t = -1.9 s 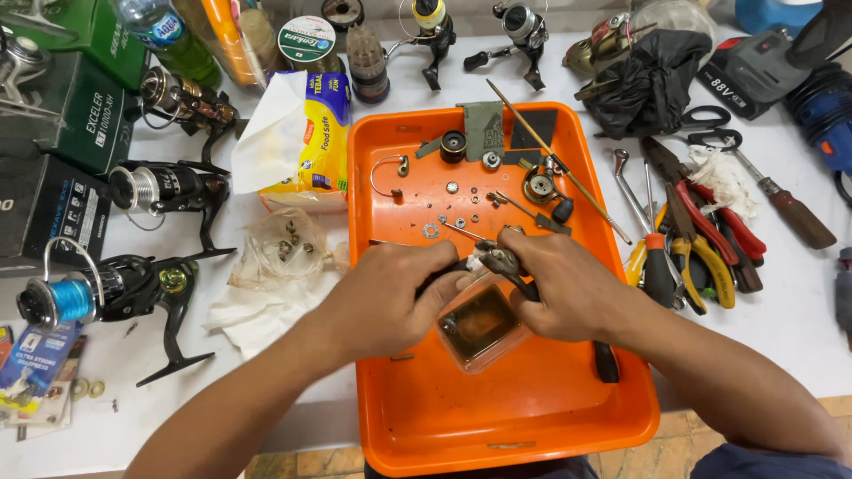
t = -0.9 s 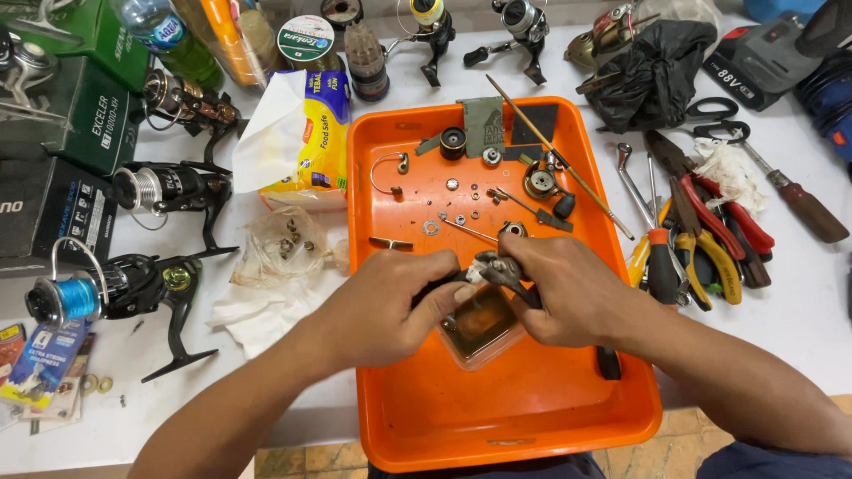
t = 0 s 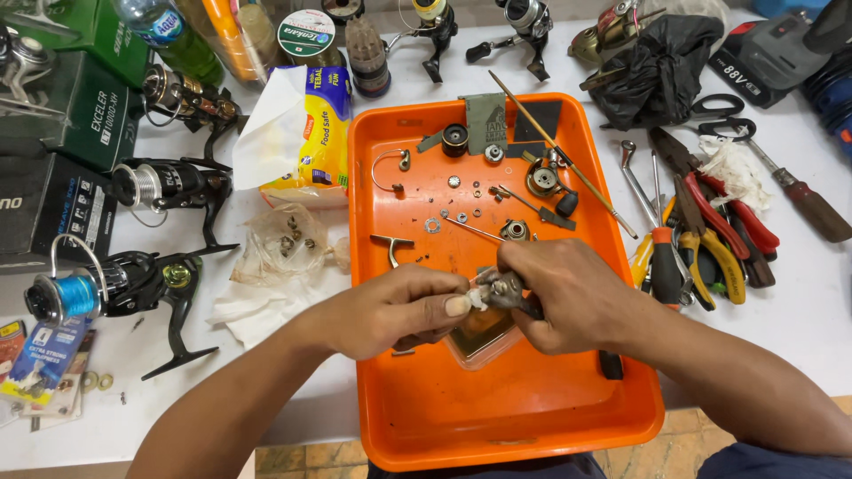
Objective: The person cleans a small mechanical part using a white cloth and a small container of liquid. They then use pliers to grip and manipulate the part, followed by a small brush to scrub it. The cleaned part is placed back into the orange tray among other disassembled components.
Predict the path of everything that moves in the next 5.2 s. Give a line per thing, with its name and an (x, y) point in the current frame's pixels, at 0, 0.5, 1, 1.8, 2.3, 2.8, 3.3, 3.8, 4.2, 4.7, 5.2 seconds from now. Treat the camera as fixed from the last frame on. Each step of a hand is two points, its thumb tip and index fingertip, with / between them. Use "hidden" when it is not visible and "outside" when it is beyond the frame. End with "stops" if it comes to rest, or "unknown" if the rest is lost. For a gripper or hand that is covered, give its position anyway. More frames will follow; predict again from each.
small black-handled pliers: (433, 306) (453, 272) (456, 288) (469, 320) (466, 312) (428, 318) (490, 405) (493, 404) (482, 402) (468, 398) (468, 398)
dark worn metal pliers: (514, 295) (507, 272) (692, 192) (668, 211) stops
small wad of white cloth: (477, 297) (480, 260) (488, 279) (500, 314) (502, 308) (473, 314) (524, 415) (519, 403) (516, 404) (510, 401) (510, 401)
small metal ball bearing: hidden hidden (507, 274) (513, 294) (517, 308) (542, 306) (527, 323) (513, 321) (496, 293) (514, 301) (504, 284)
left hand: (469, 298)/(439, 331) (466, 279)/(450, 277) (474, 301)/(445, 297) (478, 318)/(486, 288) (451, 322)/(489, 298) (452, 330)/(475, 316) (492, 416)/(496, 403) (504, 407)/(497, 397) (515, 409)/(495, 394) (506, 325)/(481, 296) (503, 305)/(503, 288)
right hand: (521, 302)/(507, 283) (521, 299)/(502, 259) (677, 224)/(736, 207) (513, 326)/(517, 301) (532, 312)/(523, 295) (547, 314)/(536, 305) (539, 329)/(529, 320) (522, 331)/(512, 317) (503, 302)/(497, 286) (521, 308)/(517, 292) (508, 297)/(500, 295)

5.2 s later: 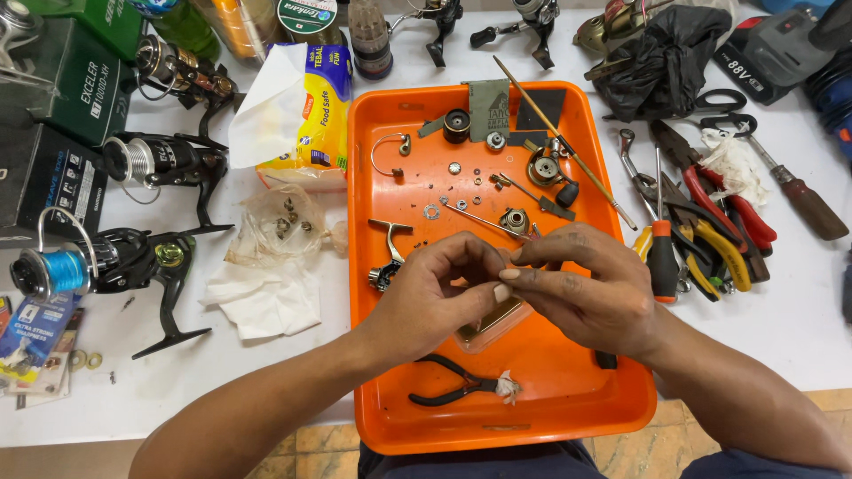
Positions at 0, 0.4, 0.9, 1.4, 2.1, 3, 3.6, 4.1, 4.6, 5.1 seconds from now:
small metal ball bearing: (507, 270) (483, 264) (479, 262) (479, 258) (520, 284) (524, 295) (525, 299) (526, 280) stops
left hand: (505, 292)/(505, 274) (490, 274)/(488, 261) (481, 267)/(475, 261) (479, 265)/(476, 256) (508, 282)/(514, 280) (511, 296)/(518, 299) (512, 301)/(513, 306) (518, 300)/(517, 277) (512, 293)/(517, 276) (513, 295)/(520, 278)
right hand: (512, 282)/(505, 280) (523, 321)/(522, 243) (547, 349)/(544, 238) (557, 359)/(554, 222) (524, 288)/(519, 271) (528, 302)/(524, 282) (530, 306)/(522, 286) (534, 283)/(531, 280) (534, 280)/(520, 286) (525, 288)/(524, 287)

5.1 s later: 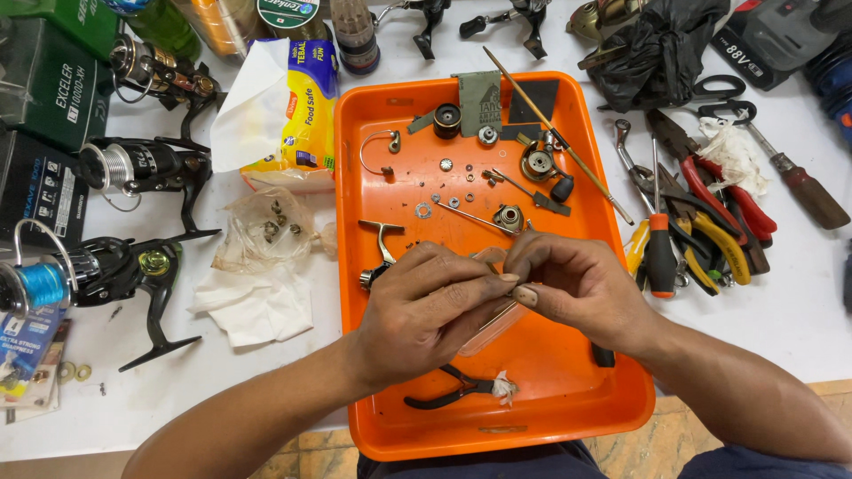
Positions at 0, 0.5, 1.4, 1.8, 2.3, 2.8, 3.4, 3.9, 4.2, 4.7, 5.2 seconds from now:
small metal ball bearing: (514, 283) (522, 275) hidden hidden hidden hidden hidden (473, 272) (479, 263) (483, 261) hidden
thin wooden paintbrush: (558, 134) (558, 134) (558, 134) (558, 134) (558, 134) (558, 134) (556, 134) (624, 183) (654, 270) (646, 267) (635, 279)
left hand: (505, 299)/(512, 282) (507, 296)/(522, 268) (461, 279)/(453, 265) (447, 279)/(443, 275) (472, 290)/(467, 284) (492, 273)/(473, 284) (488, 276)/(474, 279) (469, 278)/(465, 279) (475, 269)/(459, 265) (476, 270)/(486, 257) (489, 288)/(498, 277)
right hand: (519, 290)/(517, 289) (524, 277)/(525, 274) (496, 283)/(492, 269) (488, 291)/(483, 284) (506, 269)/(503, 256) (573, 192)/(572, 176) (560, 147)/(579, 128) (637, 197)/(629, 182) (657, 277)/(650, 260) (647, 270)/(645, 259) (623, 284)/(627, 268)

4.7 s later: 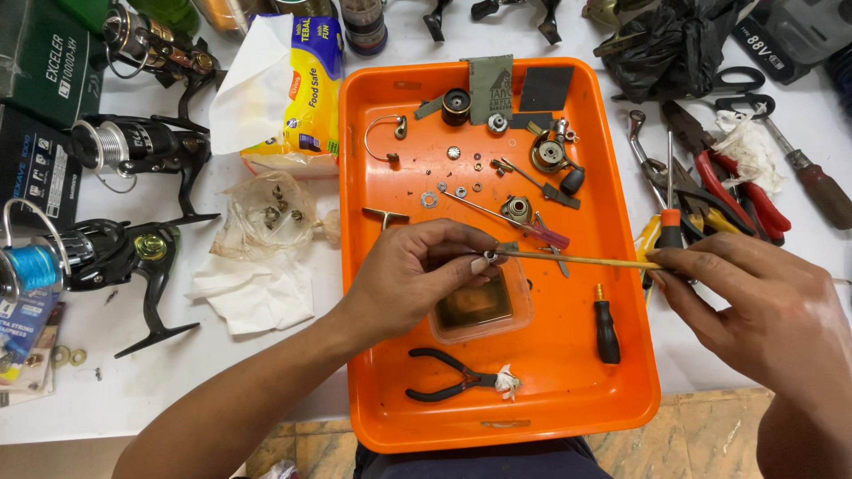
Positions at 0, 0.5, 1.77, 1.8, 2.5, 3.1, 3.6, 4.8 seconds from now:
small metal ball bearing: (490, 255) hidden (507, 279) (507, 279) (498, 274) (490, 258) (490, 270) (482, 258)
thin wooden paintbrush: (659, 266) (649, 278) (516, 279) (516, 280) (510, 276) (528, 246) (652, 186) (674, 263)
left hand: (482, 265)/(494, 251) (496, 283)/(506, 272) (498, 271)/(494, 274) (499, 271)/(493, 275) (487, 269)/(493, 262) (492, 269)/(489, 260) (494, 281)/(495, 273) (481, 265)/(480, 252)
right hand: (658, 269)/(657, 257) (635, 283)/(640, 266) (525, 286)/(533, 279) (525, 286)/(533, 279) (519, 274)/(527, 269) (542, 276)/(536, 253) (647, 194)/(637, 188) (609, 268)/(607, 246)

